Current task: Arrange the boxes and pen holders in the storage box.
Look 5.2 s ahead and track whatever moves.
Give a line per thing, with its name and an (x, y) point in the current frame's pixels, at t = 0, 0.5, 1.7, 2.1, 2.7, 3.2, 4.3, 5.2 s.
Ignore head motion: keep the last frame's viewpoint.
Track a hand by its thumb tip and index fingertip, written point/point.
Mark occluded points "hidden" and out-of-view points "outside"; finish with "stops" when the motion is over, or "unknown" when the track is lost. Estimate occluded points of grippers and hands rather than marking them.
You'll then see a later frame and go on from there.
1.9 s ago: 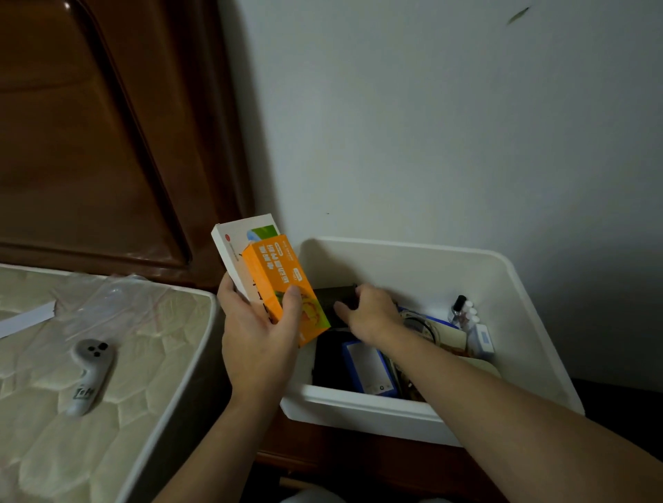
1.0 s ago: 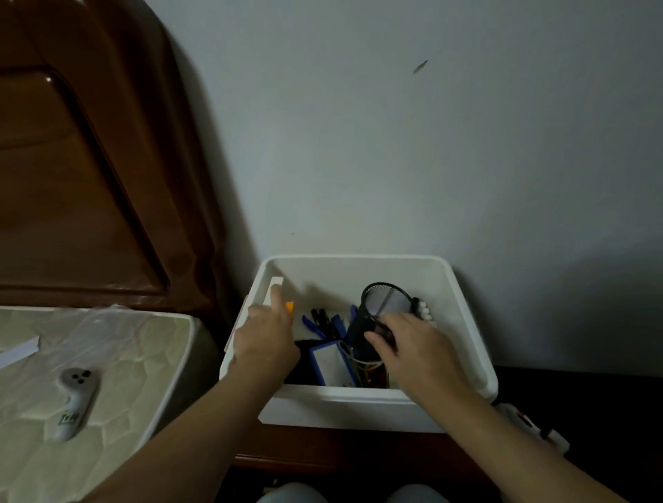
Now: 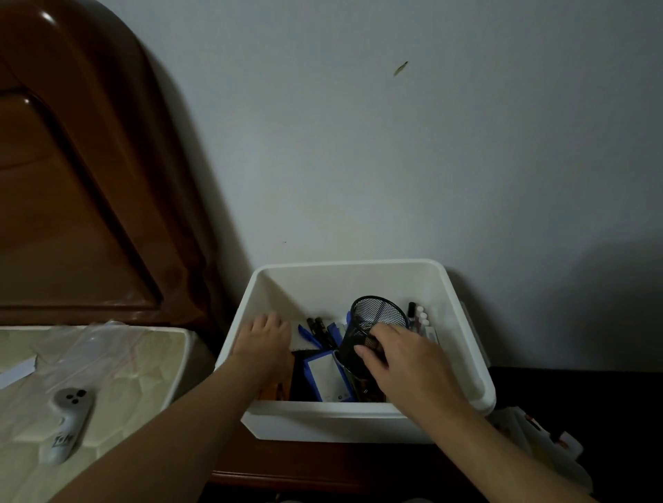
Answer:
orange and white medicine boxes: (273, 382) hidden (242, 366) (242, 366) (242, 366) (242, 366) hidden (270, 385)
blue box with white label: (328, 378) (328, 378) (328, 378) (339, 377) (327, 375) (297, 343) (317, 372) (313, 374)
left hand: (288, 351)/(287, 326) (290, 365)/(280, 355) (291, 379)/(297, 344) (345, 400)/(322, 353) (330, 360)/(321, 345) (295, 313)/(298, 320) (288, 386)/(303, 335) (263, 386)/(292, 344)

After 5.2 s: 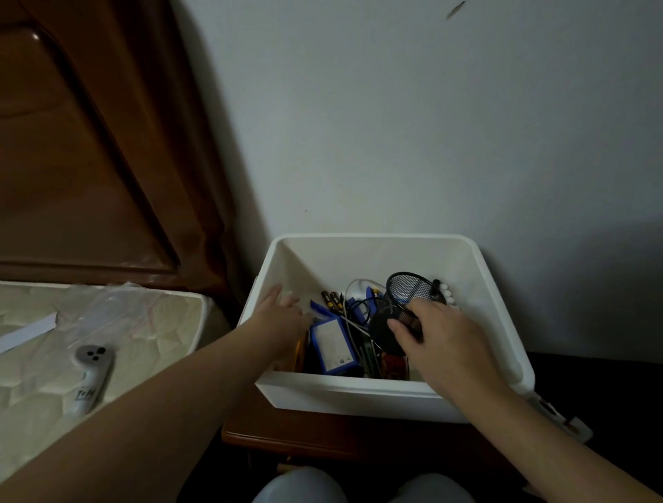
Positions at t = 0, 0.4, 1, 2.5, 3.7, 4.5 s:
orange and white medicine boxes: (294, 355) (296, 357) (286, 349) stops
black mesh pen holder: (402, 308) (403, 308) (402, 307) (310, 268) (252, 259) (262, 261)
blue pen: (322, 310) (322, 310) (322, 310) hidden (316, 288) (265, 249)
left hand: (282, 355)/(312, 315) (297, 338)/(311, 316) (303, 311)/(292, 294) (296, 310)/(256, 254) (283, 271)/(235, 243) (289, 278)/(247, 242)
right hand: (392, 320)/(409, 330) (391, 320)/(407, 328) (390, 321)/(406, 330) (311, 273)/(319, 274) (310, 299)/(324, 288) (327, 227)/(326, 240)

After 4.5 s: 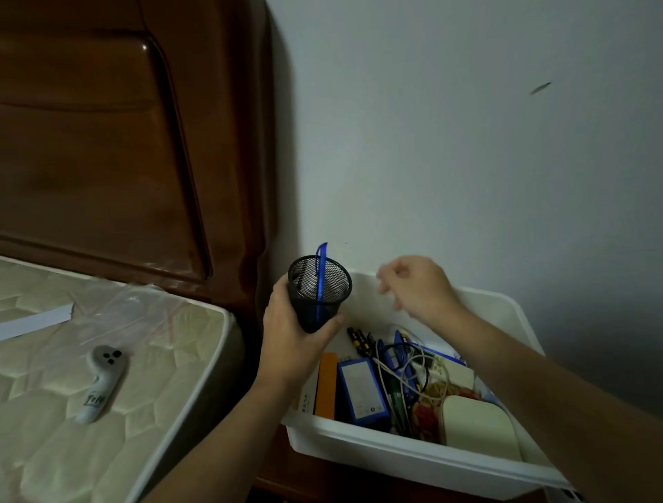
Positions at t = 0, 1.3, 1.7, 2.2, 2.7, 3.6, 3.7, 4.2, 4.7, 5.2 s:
black mesh pen holder: (318, 292) (324, 294) (328, 294) (327, 296) (331, 297) (337, 308) stops
blue pen: (321, 280) (329, 283) (333, 284) (334, 285) (340, 285) (343, 295) (347, 294) (348, 293) (350, 296) (349, 290)
black comb: hidden hidden hidden (393, 307) (364, 250) (332, 273) (336, 272) stops
blue pen: (443, 356) (443, 356) (443, 356) (443, 356) (443, 356) (427, 345) (426, 345) (422, 342) (448, 287) (376, 286)
left hand: (344, 315)/(305, 271) (349, 319)/(312, 271) (351, 320)/(316, 271) (350, 322)/(316, 272) (357, 327)/(324, 274) (363, 337)/(334, 288) stops
right hand: (382, 267)/(379, 280) (391, 319)/(391, 320) (378, 341)/(383, 329) (401, 278)/(407, 285) (383, 211)/(390, 214) (443, 360)/(444, 363) (440, 360)/(441, 362) (439, 367)/(448, 367) (475, 301)/(467, 288) (365, 273)/(373, 274)

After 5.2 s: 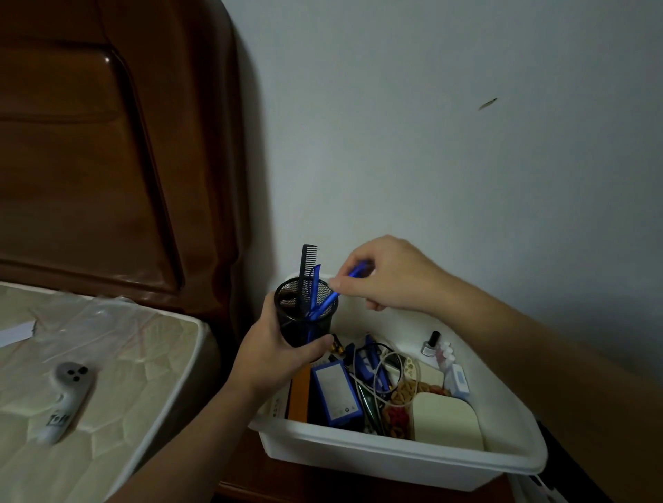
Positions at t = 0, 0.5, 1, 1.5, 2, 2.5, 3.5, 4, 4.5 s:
black mesh pen holder: (306, 311) (301, 309) (332, 292) (382, 315) (383, 311) (388, 310) (376, 318) stops
blue pen: (314, 296) (296, 294) (347, 277) (398, 304) (394, 302) (399, 301) (386, 309) stops
black comb: (307, 278) (284, 274) (350, 255) (403, 287) (404, 285) (410, 284) (396, 291) stops
blue pen: (338, 290) (302, 296) (351, 274) (403, 304) (399, 303) (405, 302) (392, 310) stops
left hand: (332, 340)/(304, 293) (332, 335)/(299, 293) (310, 348)/(281, 285) (340, 366)/(324, 361) (370, 385)/(351, 368) (352, 376)/(350, 366) (305, 407)/(305, 377) (323, 415)/(319, 374) (321, 365)/(319, 356)
right hand: (329, 278)/(337, 279) (318, 278)/(325, 272) (326, 295)/(338, 277) (371, 324)/(395, 304) (370, 322)/(395, 295) (375, 317)/(401, 293) (363, 332)/(384, 304) stops

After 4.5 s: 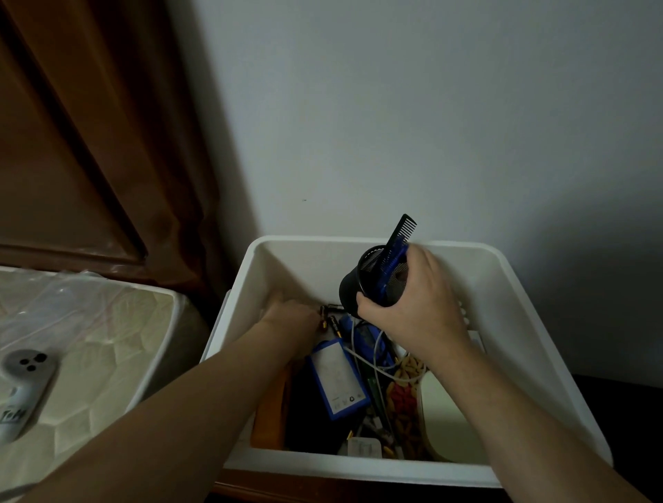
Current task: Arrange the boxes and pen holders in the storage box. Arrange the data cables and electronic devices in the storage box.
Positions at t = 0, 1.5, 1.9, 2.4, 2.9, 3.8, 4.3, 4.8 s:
black mesh pen holder: (371, 282) (298, 304) stops
blue pen: (388, 267) (283, 297) stops
black comb: (395, 244) (271, 281) stops
blue pen: (394, 268) (290, 297) stops
white data cable: (380, 353) hidden hidden (376, 344) (429, 277) hidden hidden hidden
left hand: (313, 337)/(312, 325) (260, 337)/(229, 256) (265, 330)/(225, 262) (320, 365)/(325, 317) (393, 328)/(337, 260) unknown
right hand: (359, 296)/(385, 258) (309, 325)/(318, 285) (354, 309)/(353, 276) (380, 348)/(386, 356) (389, 236)/(422, 277) unknown

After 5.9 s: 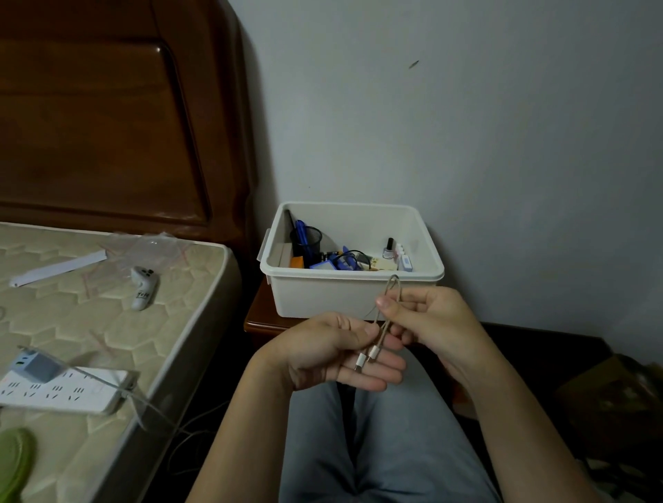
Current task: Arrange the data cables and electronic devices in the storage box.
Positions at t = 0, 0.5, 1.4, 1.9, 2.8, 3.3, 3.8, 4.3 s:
white data cable: (385, 316) (379, 316) (430, 234) (406, 249) (410, 245) (354, 237) (341, 207) (321, 190)
left hand: (380, 330)/(400, 349) (383, 322)/(402, 338) (365, 274)/(379, 276) (425, 292)/(425, 301) (405, 267)/(390, 303) (347, 223)/(333, 242) (329, 174)/(346, 203) (311, 157)/(324, 185)
right hand: (376, 300)/(377, 299) (373, 295)/(381, 286) (431, 231)/(426, 254) (410, 221)/(412, 200) (421, 217)/(420, 225) (367, 238)/(357, 270) (352, 207)/(349, 237) (316, 191)/(309, 212)

